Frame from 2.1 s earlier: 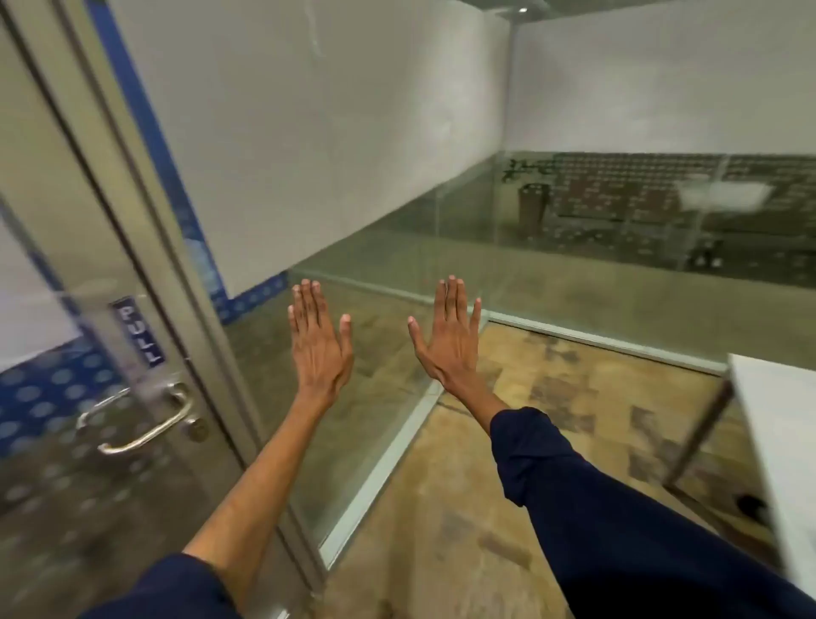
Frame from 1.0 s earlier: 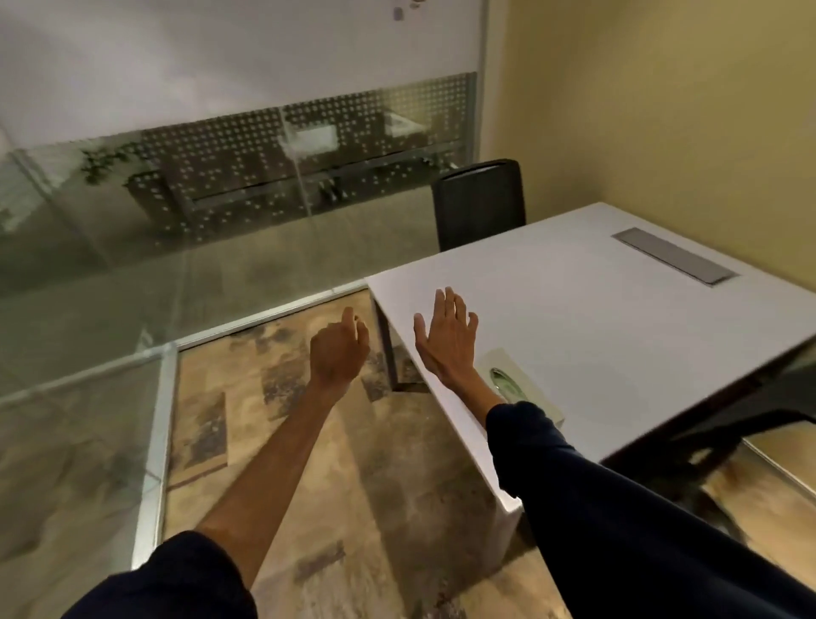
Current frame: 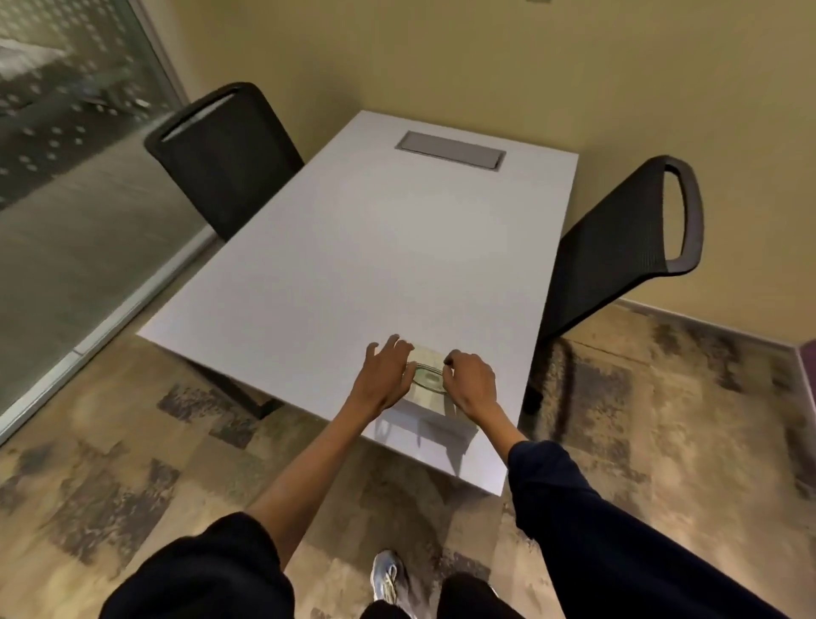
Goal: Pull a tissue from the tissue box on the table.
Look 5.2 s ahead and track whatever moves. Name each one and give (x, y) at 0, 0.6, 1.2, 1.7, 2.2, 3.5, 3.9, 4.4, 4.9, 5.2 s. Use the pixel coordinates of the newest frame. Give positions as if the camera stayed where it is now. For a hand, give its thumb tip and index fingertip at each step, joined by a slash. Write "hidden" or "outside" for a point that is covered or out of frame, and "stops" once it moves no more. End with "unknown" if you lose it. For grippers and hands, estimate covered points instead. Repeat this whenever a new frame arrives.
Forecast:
white tissue: hidden hidden hidden hidden hidden (435, 370) (439, 364) (478, 349) (545, 378) (639, 429)
left hand: (411, 358)/(411, 345) (415, 363)/(416, 338) (420, 360)/(419, 334) (417, 372)/(420, 371) (428, 367)/(431, 367) (431, 363)/(428, 361) (435, 354)/(431, 356) (464, 369)/(471, 349) (528, 372)/(530, 369) (626, 415)/(631, 409)
right hand: (453, 366)/(451, 364) (439, 372)/(438, 381) (436, 373)/(440, 383) (441, 376)/(442, 388) (438, 369)/(439, 373) (444, 372)/(442, 370) (449, 364)/(447, 361) (496, 344)/(494, 331) (579, 393)/(577, 380) (668, 444)/(670, 445)

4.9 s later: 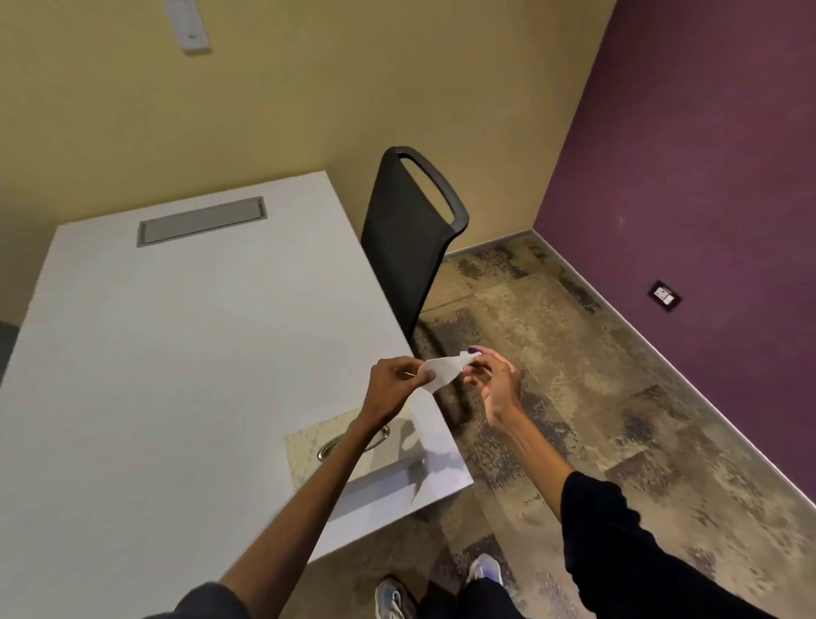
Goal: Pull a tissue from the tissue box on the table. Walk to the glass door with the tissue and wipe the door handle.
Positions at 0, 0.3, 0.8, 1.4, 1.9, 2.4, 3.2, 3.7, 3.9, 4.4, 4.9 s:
white tissue: (446, 369) (526, 355) (757, 407) outside outside hidden hidden hidden hidden hidden hidden
left hand: (431, 374)/(431, 370) (513, 353)/(512, 346) (736, 394)/(738, 393) outside outside unknown
right hand: (475, 361)/(468, 352) (548, 352)/(548, 351) (784, 417)/(782, 417) outside outside unknown

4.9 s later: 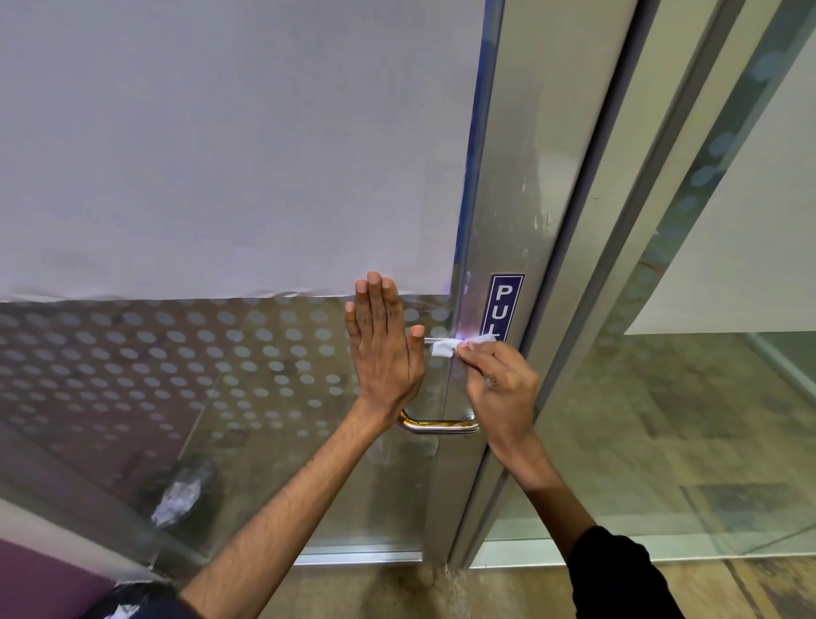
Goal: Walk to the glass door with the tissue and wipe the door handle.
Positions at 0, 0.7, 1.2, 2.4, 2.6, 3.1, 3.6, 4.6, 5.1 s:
white tissue: (456, 345) (451, 363) (463, 336) (462, 333) (452, 347) (458, 329) (453, 370) (480, 401) (474, 411)
left hand: (406, 316)/(370, 274) (406, 316)/(370, 274) (404, 314)/(368, 274) (385, 311)/(361, 269) (381, 310)/(358, 271) (376, 309)/(345, 268) stops
right hand: (466, 353)/(463, 345) (467, 374)/(458, 359) (476, 349)/(469, 331) (482, 341)/(474, 324) (467, 357)/(461, 340) (482, 340)/(471, 322) (473, 379)/(458, 362) (498, 401)/(487, 380) (487, 411)/(482, 399)

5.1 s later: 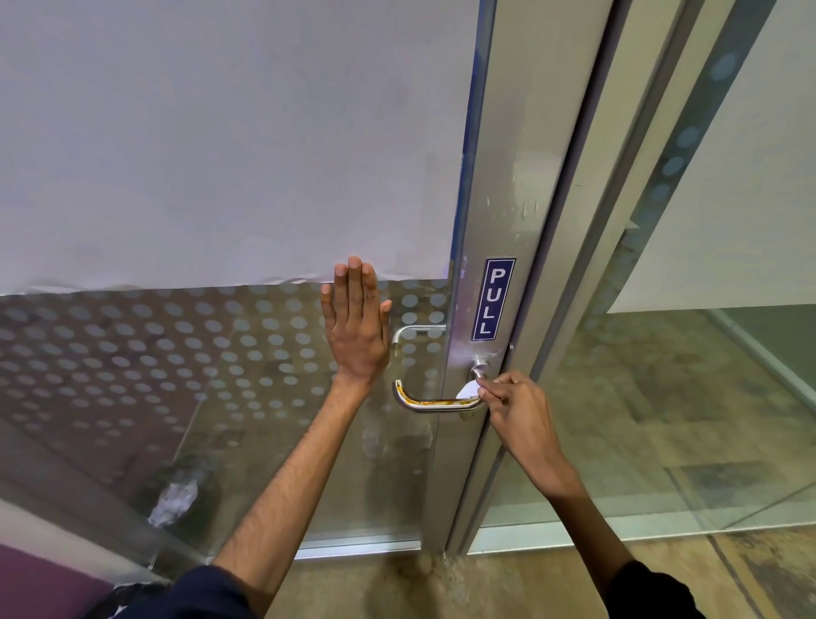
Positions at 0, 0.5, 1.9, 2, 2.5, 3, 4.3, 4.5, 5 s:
white tissue: (471, 391) (452, 401) (417, 402) (417, 402) (410, 401) (460, 380) (449, 402) (469, 391) (454, 412)
right hand: (483, 389)/(478, 379) (450, 404)/(446, 397) (425, 413)/(410, 405) (432, 414)/(413, 405) (412, 411)/(403, 401) (465, 384)/(456, 375) (455, 407)/(449, 395) (473, 398)/(465, 383) (457, 417)/(449, 404)

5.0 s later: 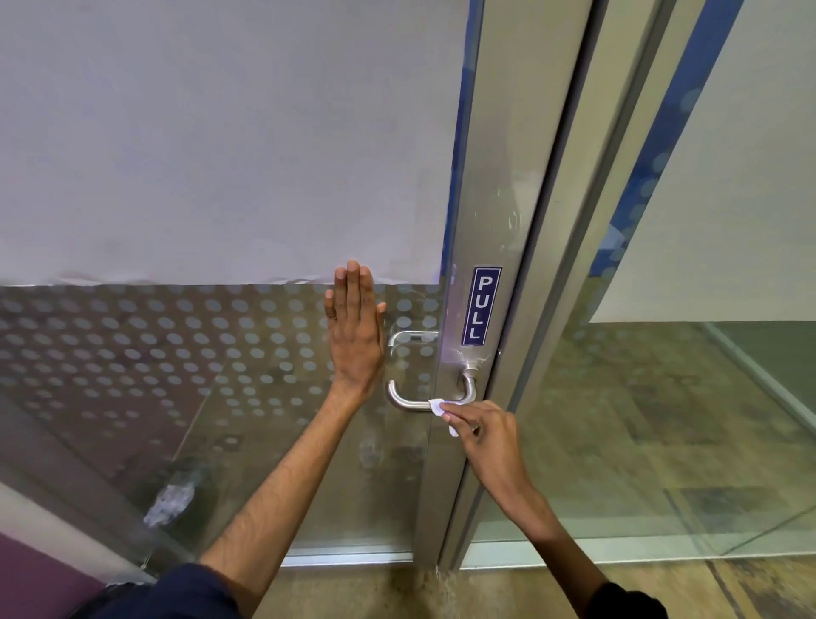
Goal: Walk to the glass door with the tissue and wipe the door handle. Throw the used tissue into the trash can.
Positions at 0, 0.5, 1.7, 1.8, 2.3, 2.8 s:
white tissue: (442, 411) (390, 435) outside outside outside outside
left hand: (371, 300)/(351, 264) (361, 416)/(369, 414) outside outside outside outside
right hand: (445, 415)/(438, 403) (383, 439)/(376, 425) outside outside outside outside

